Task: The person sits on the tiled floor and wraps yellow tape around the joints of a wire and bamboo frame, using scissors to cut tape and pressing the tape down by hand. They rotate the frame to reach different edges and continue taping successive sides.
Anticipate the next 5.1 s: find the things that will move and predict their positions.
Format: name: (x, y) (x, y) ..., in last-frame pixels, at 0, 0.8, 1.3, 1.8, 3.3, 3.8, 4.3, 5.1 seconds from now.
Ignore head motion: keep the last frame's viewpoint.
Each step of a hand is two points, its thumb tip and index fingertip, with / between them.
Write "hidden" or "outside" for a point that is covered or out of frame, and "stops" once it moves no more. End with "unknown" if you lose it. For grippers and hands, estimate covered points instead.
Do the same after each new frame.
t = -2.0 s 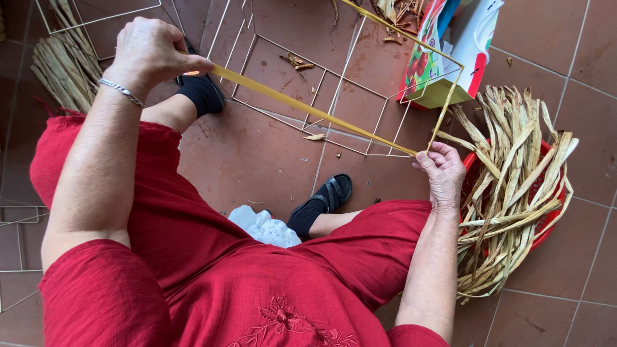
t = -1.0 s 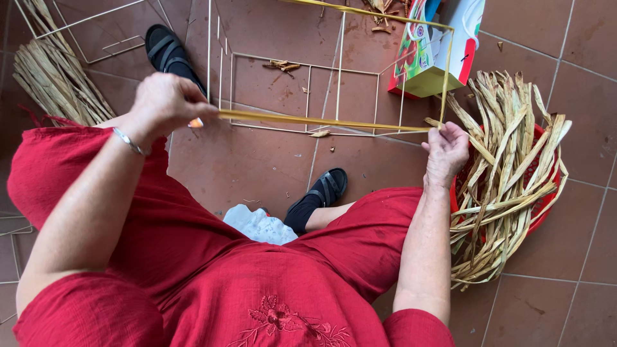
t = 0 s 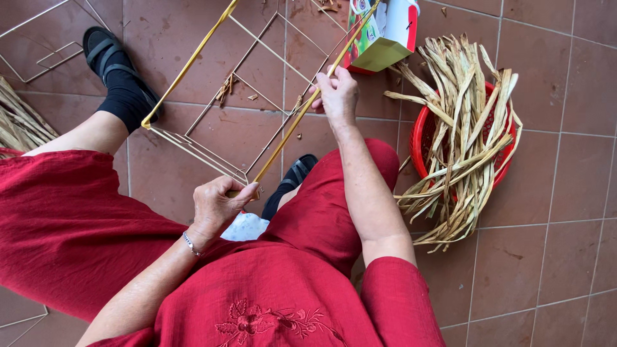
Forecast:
rectangular wire basket frame: (255, 82) (258, 80) (244, 62) (244, 54) (253, 65) (250, 64) (252, 62) (246, 63)
roll of yellow tape: (236, 193) (237, 186) hidden hidden (250, 154) (143, 132) (150, 119) (128, 131)
left hand: (255, 186)/(242, 194) (257, 179)/(241, 185) (277, 152)/(261, 160) (281, 159)/(264, 151) (247, 162)/(242, 156) (172, 138)/(150, 131) (180, 125)/(157, 117) (199, 133)/(190, 129)
right hand: (320, 70)/(324, 64) (273, 140)/(291, 114) (275, 113)/(288, 91) (273, 134)/(274, 142) (292, 144)/(299, 146) (293, 140)/(299, 142) (296, 140)/(300, 142) (262, 143)/(260, 134)

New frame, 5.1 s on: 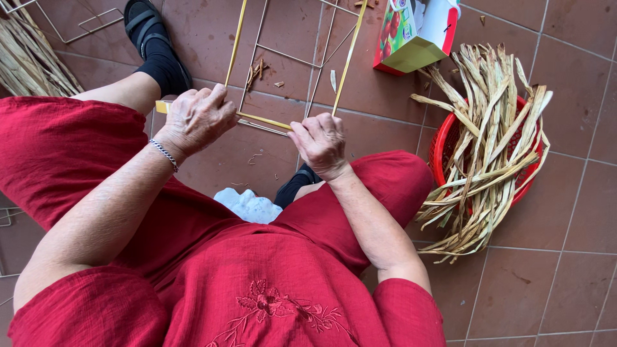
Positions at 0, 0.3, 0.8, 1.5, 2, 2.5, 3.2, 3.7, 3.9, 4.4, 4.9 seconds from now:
rectangular wire basket frame: (289, 53) (291, 55) (296, 48) (304, 44) (305, 43) (317, 40) (323, 60) (374, 29) (365, 34) (286, 39) (280, 48)
roll of yellow tape: (169, 107) (171, 101) (188, 110) (193, 119) (222, 119) (305, 11) (431, 83) (439, 102) (439, 97) (356, 82) (327, 87)
left hand: (234, 117)/(226, 112) (225, 116)/(228, 112) (240, 119)/(247, 115) (250, 116)/(247, 108) (232, 131)/(225, 97) (184, 58)/(192, 58) (244, 83)/(253, 60) (257, 71)/(257, 69) (206, 12)/outside (278, 43)/(290, 18) (321, 96)/(322, 78)
right hand: (294, 133)/(294, 124) (302, 131)/(298, 121) (334, 127)/(340, 129) (255, 114)/(255, 94) (235, 110)/(249, 112) (346, 38)/(346, 43) (499, 74)/(494, 93) (506, 104)/(494, 110) (493, 105)/(492, 124) (393, 86)/(392, 95) (367, 100)/(368, 111)

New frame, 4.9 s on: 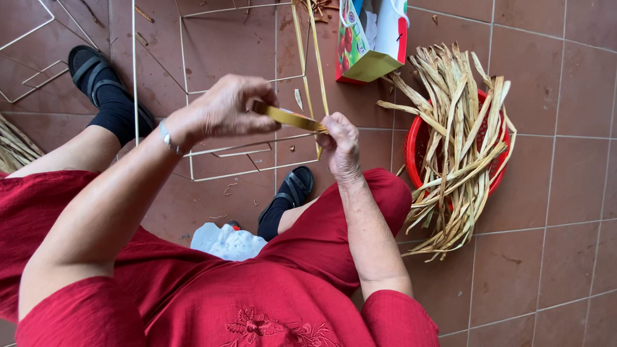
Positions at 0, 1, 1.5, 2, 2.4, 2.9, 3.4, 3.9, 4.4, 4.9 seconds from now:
rectangular wire basket frame: (231, 82) (218, 84) (220, 94) (222, 93) (224, 95) (225, 95) (221, 82) (219, 80) (220, 80) (219, 72)
roll of yellow tape: (281, 116) (220, 159) (174, 186) (117, 180) (133, 174) (128, 183) (146, 185) (169, 189) (211, 190) (216, 188)
left hand: (276, 126)/(275, 108) (227, 153)/(212, 162) (175, 180)/(172, 188) (175, 165)/(152, 168) (173, 166)/(178, 162) (176, 166)/(176, 166) (193, 170)/(191, 166) (218, 176)/(216, 172) (257, 168)/(250, 169) (261, 165)/(255, 163)
right hand: (327, 119)/(329, 130) (289, 112)/(293, 115) (293, 113)/(297, 115) (296, 114)/(299, 116) (298, 122)/(300, 111) (279, 139)/(279, 139) (311, 124)/(311, 123) (316, 108)/(320, 98) (287, 117)/(286, 126) (289, 109)/(290, 111)

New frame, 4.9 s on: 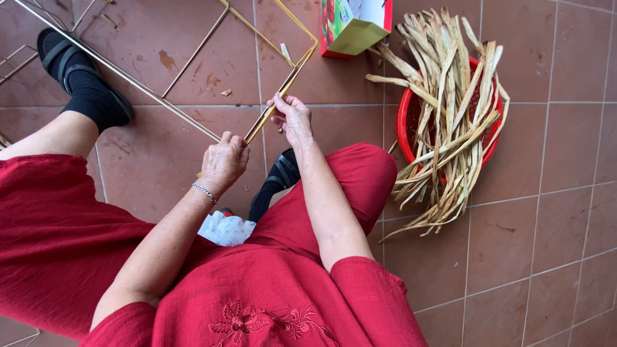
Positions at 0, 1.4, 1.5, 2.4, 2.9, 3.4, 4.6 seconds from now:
rectangular wire basket frame: (193, 48) (187, 34) (186, 34) (191, 53) (212, 48) (244, 63) (260, 57)
roll of yellow tape: (202, 174) (215, 157) (222, 156) (258, 141) (260, 130) (272, 135) (67, 73)
left hand: (247, 147)/(241, 146) (261, 129)/(251, 129) (266, 126)/(257, 125) (264, 165)/(263, 155) (263, 139)/(249, 133) (265, 134)/(265, 135) (62, 67)/(53, 70)
right hand: (272, 85)/(273, 88) (268, 81)/(268, 100) (259, 94)/(258, 108) (291, 84)/(286, 91) (327, 95)/(319, 78) (372, 118)/(369, 82) (406, 96)/(391, 75)

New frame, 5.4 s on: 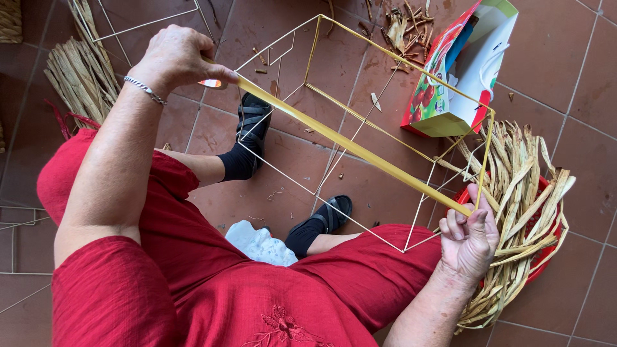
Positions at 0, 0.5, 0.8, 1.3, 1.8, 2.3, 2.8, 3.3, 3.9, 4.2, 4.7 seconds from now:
rectangular wire basket frame: (364, 127) (365, 128) (365, 128) (350, 119) (323, 115) (323, 141) (334, 151) (341, 147) (338, 146) (344, 144) (348, 140)
roll of yellow tape: (210, 77) (219, 64) (229, 80) (192, 94) (153, 101) (200, 153) (243, 221) (263, 212) (250, 199) (262, 187) (279, 173)
left hand: (233, 84)/(203, 67) (239, 77)/(230, 61) (241, 84)/(244, 79) (214, 104)/(211, 97) (165, 113)/(157, 113) (213, 158)/(207, 153) (264, 232)/(262, 228) (278, 224)/(273, 221) (270, 198)/(260, 196) (278, 184)/(269, 183) (284, 169)/(276, 169)
right hand: (486, 214)/(474, 186) (487, 214)/(475, 185) (487, 212)/(475, 187) (481, 189)/(469, 169) (450, 179)/(450, 157) (457, 156)/(462, 154) (443, 167)/(452, 168) (422, 170)/(421, 161) (407, 158)/(398, 160) (398, 148)/(393, 146) (384, 150)/(379, 140)

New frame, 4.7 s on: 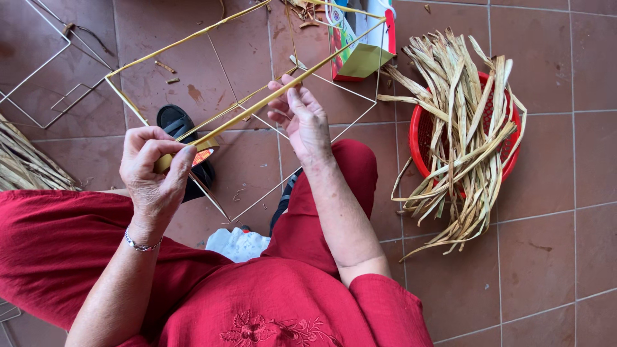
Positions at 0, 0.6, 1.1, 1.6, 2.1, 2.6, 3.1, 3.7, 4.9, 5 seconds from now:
rectangular wire basket frame: (249, 96) (250, 96) (247, 93) (243, 93) (231, 90) (215, 87) (215, 86) (210, 131) (240, 172) (240, 172)
roll of yellow tape: (188, 154) (188, 153) (186, 151) (182, 156) (162, 167) (149, 158) (123, 131) (133, 117) (60, 168) (46, 160)
left hand: (192, 149)/(183, 151) (193, 146)/(181, 143) (196, 142)/(185, 140) (195, 148)/(183, 144) (183, 175)/(146, 133) (135, 174)/(146, 162) (134, 145)/(130, 129) (91, 108)/(117, 112) (59, 160)/(52, 155) (63, 155)/(36, 148)
right hand: (296, 94)/(288, 87) (260, 104)/(255, 98) (242, 112)/(234, 104) (210, 136)/(198, 120) (202, 139)/(198, 125) (189, 141)/(198, 137) (193, 133)/(203, 131) (268, 108)/(283, 105) (350, 151)/(367, 140) (351, 148)/(368, 136)

